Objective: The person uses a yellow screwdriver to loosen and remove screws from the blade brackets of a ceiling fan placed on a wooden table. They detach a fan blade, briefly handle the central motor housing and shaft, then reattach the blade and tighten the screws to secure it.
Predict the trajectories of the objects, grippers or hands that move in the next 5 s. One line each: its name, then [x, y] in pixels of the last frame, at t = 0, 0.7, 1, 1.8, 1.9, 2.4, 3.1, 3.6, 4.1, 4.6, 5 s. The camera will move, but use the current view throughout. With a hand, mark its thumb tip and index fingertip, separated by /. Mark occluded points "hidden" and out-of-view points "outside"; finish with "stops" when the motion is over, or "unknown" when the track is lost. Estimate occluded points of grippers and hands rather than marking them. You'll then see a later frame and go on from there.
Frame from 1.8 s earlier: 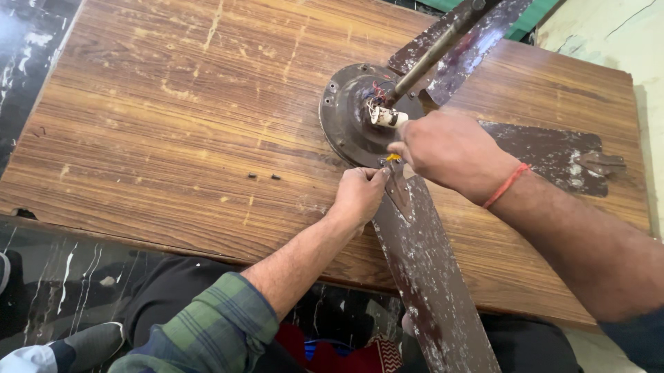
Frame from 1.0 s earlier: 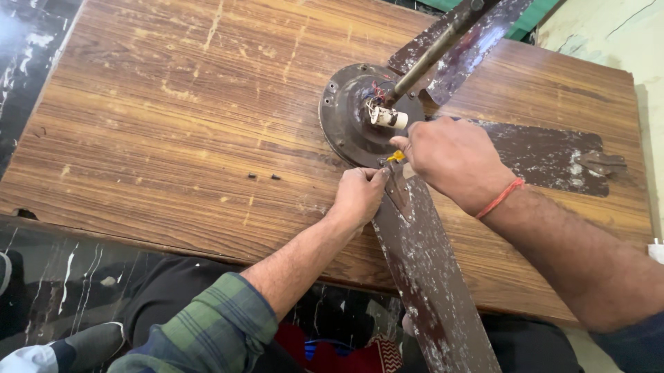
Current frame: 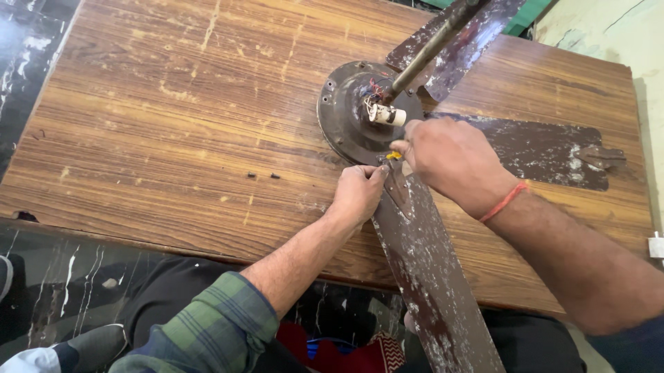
yellow screwdriver: [396, 155] [400, 145] [396, 155] [395, 154] [395, 152] [419, 148] [416, 149] [411, 147] [413, 147] [414, 146] [424, 149]
right hand: [397, 149]/[419, 146] [390, 153]/[399, 138] [397, 146]/[411, 139] [397, 147]/[419, 147] [394, 151]/[401, 138] [417, 141]/[431, 141] [413, 142]/[429, 143] [416, 144]/[414, 140] [421, 145]/[412, 140] [411, 154]/[411, 134] [429, 151]/[425, 139]

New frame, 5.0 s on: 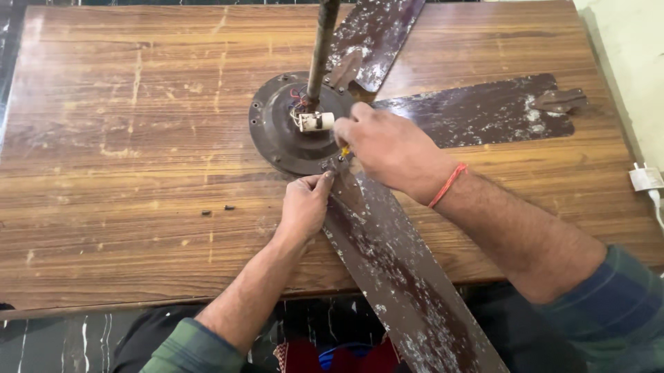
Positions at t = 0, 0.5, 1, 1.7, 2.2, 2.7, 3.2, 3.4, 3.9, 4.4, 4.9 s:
yellow screwdriver: [347, 149] [350, 148] [346, 151] [349, 147] [362, 145] [356, 140] [377, 134] [415, 139] [413, 170] [403, 171] [399, 175]
left hand: [330, 174]/[337, 187] [330, 174]/[337, 185] [329, 174]/[337, 183] [330, 174]/[336, 188] [336, 175]/[337, 188] [333, 168]/[339, 181] [330, 168]/[335, 188] [333, 161]/[331, 183] [331, 173]/[330, 197] [329, 164]/[313, 182] [330, 166]/[333, 156]
right hand: [352, 150]/[345, 140] [355, 149]/[344, 135] [347, 144]/[343, 139] [351, 141]/[370, 134] [358, 149]/[345, 115] [357, 139]/[356, 134] [377, 140]/[377, 123] [403, 137]/[408, 138] [397, 166]/[401, 171] [382, 178]/[389, 178] [378, 181]/[386, 182]

